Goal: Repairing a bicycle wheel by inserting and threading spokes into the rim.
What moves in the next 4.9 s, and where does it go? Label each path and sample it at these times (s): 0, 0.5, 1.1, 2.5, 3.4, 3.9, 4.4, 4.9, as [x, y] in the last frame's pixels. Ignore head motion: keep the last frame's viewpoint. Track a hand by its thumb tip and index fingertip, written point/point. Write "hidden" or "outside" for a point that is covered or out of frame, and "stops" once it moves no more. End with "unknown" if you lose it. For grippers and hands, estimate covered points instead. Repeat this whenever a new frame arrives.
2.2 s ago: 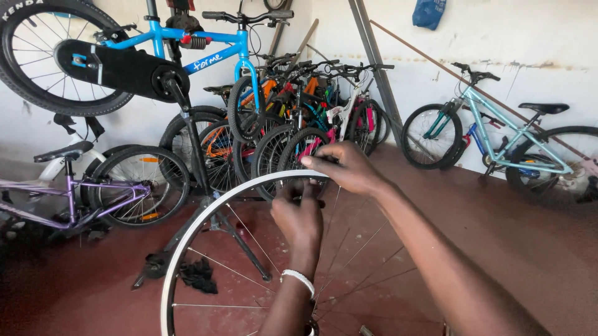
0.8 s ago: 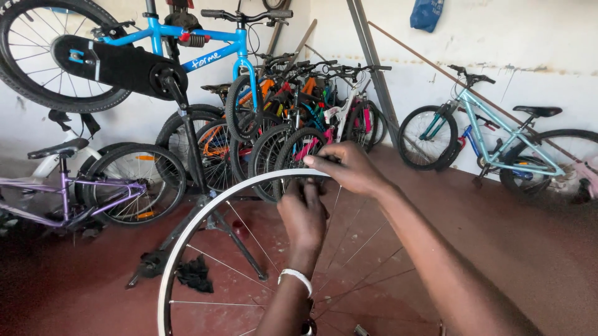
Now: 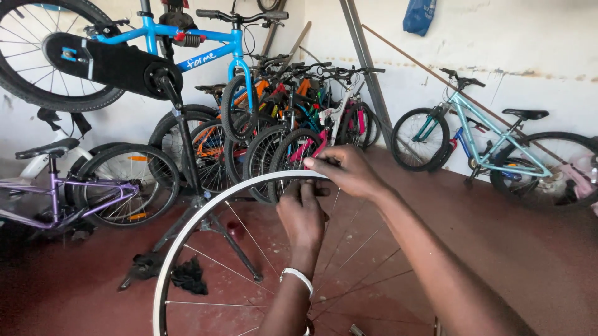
silver-rimmed spoked bicycle wheel: [299, 261] [298, 261] [301, 260] [303, 294] [311, 312] stops
left hand: [311, 180]/[324, 192] [311, 187]/[307, 190] [315, 191]/[305, 189] [307, 310]/[291, 324] [300, 315]/[291, 299] [307, 305]/[300, 314] [300, 310]/[294, 319] [300, 283]/[304, 284]
right hand: [305, 162]/[312, 173] [304, 162]/[315, 176] [308, 165]/[320, 178] [324, 163]/[327, 175] [334, 163]/[350, 186] [332, 165]/[348, 184] [337, 167]/[350, 187] [336, 166]/[353, 189]

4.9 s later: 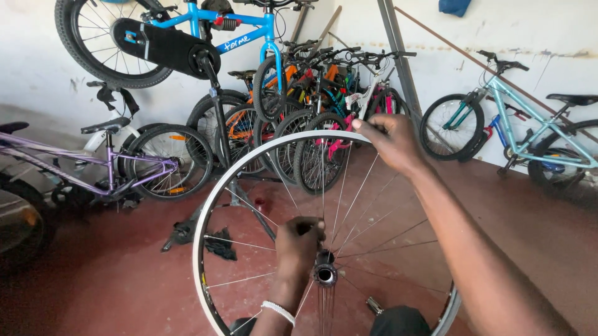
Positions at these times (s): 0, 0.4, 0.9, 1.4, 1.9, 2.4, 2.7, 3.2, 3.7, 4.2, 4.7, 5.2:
silver-rimmed spoked bicycle wheel: [326, 243] [327, 232] [320, 214] [318, 200] [315, 195] [312, 199] [311, 203] [311, 201] [310, 202] [312, 203] [312, 203] [312, 196]
left hand: [320, 225]/[324, 226] [312, 173]/[318, 177] [299, 127]/[308, 146] [329, 116]/[337, 142] [327, 133]/[334, 140] [329, 145]/[331, 155] [325, 149]/[331, 144] [327, 145]/[334, 145] [327, 146]/[333, 143] [322, 143]/[328, 142] [319, 127]/[327, 140] [321, 123]/[329, 142]
right hand: [355, 123]/[369, 144] [354, 124]/[368, 143] [365, 129]/[375, 148] [390, 113]/[384, 119] [340, 116]/[333, 109] [337, 114]/[332, 115] [333, 114]/[328, 114] [332, 112]/[332, 112] [332, 112]/[329, 111] [330, 116]/[328, 114] [334, 113]/[331, 111] [337, 123]/[333, 119]

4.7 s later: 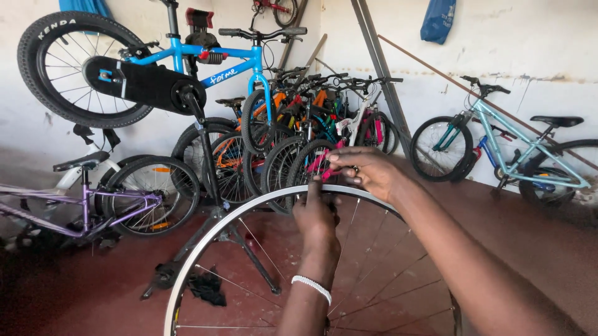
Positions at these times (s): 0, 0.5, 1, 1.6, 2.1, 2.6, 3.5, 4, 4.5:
silver-rimmed spoked bicycle wheel: [313, 268] [314, 260] [314, 258] [314, 256] [314, 255] [316, 254] [313, 255] [315, 261] [317, 261]
left hand: [318, 176]/[328, 190] [320, 172]/[330, 193] [315, 172]/[325, 196] [318, 175]/[327, 199] [317, 173]/[325, 198] [322, 179]/[321, 202] [323, 178]/[325, 178] stops
right hand: [334, 160]/[330, 156] [339, 174]/[333, 168] [333, 184]/[325, 180] [337, 183]/[326, 181] [334, 181]/[322, 181] [331, 160]/[333, 174] [323, 171]/[319, 165] [330, 177]/[322, 172] [334, 178]/[328, 174]

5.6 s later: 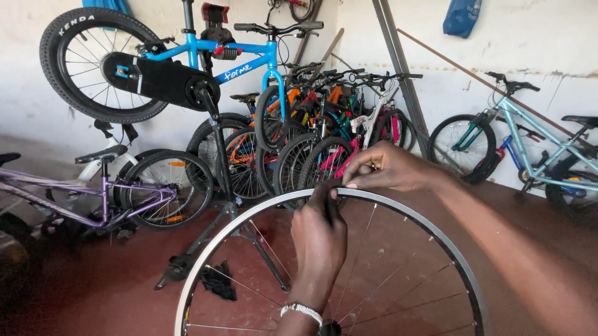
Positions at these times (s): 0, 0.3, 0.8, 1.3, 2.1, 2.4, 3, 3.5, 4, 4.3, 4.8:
left hand: [330, 194]/[341, 183] [326, 194]/[339, 183] [328, 192]/[339, 184] [328, 192]/[338, 183] [328, 192]/[337, 183] [327, 193]/[338, 184] [328, 194]/[339, 184] [319, 201]/[325, 206] [332, 205]/[338, 203] [345, 211]/[354, 214] [339, 213]/[347, 203]
right hand: [351, 187]/[344, 183] [353, 188]/[343, 183] [355, 190]/[343, 186] [349, 189]/[339, 183] [349, 188]/[337, 183] [351, 188]/[339, 185] [352, 187]/[339, 185] [340, 180]/[334, 184] [337, 186]/[338, 189] [338, 186]/[338, 189] [342, 190]/[342, 193]

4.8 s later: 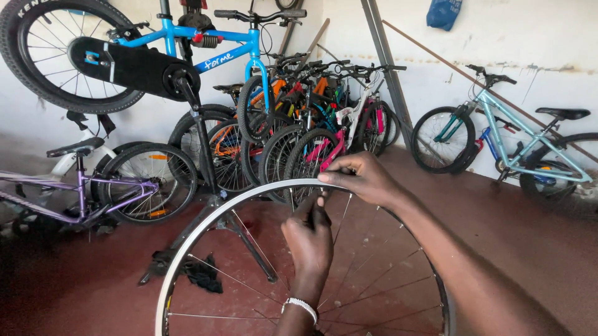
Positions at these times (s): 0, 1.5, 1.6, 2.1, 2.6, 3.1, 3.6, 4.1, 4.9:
left hand: [317, 202]/[326, 192] [317, 202]/[324, 192] [317, 201]/[322, 191] [319, 197]/[326, 192] [321, 190]/[323, 193] [325, 191]/[323, 194] [319, 194]/[319, 197] stops

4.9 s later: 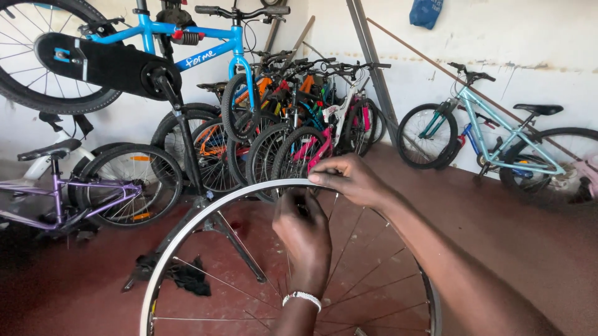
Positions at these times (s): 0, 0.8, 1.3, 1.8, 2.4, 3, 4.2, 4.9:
left hand: [305, 192]/[305, 194] [302, 193]/[304, 196] [307, 192]/[318, 202] [308, 196]/[309, 197] [310, 190]/[303, 193] [308, 195]/[307, 202] [309, 196]/[310, 196] [310, 193]/[311, 196]

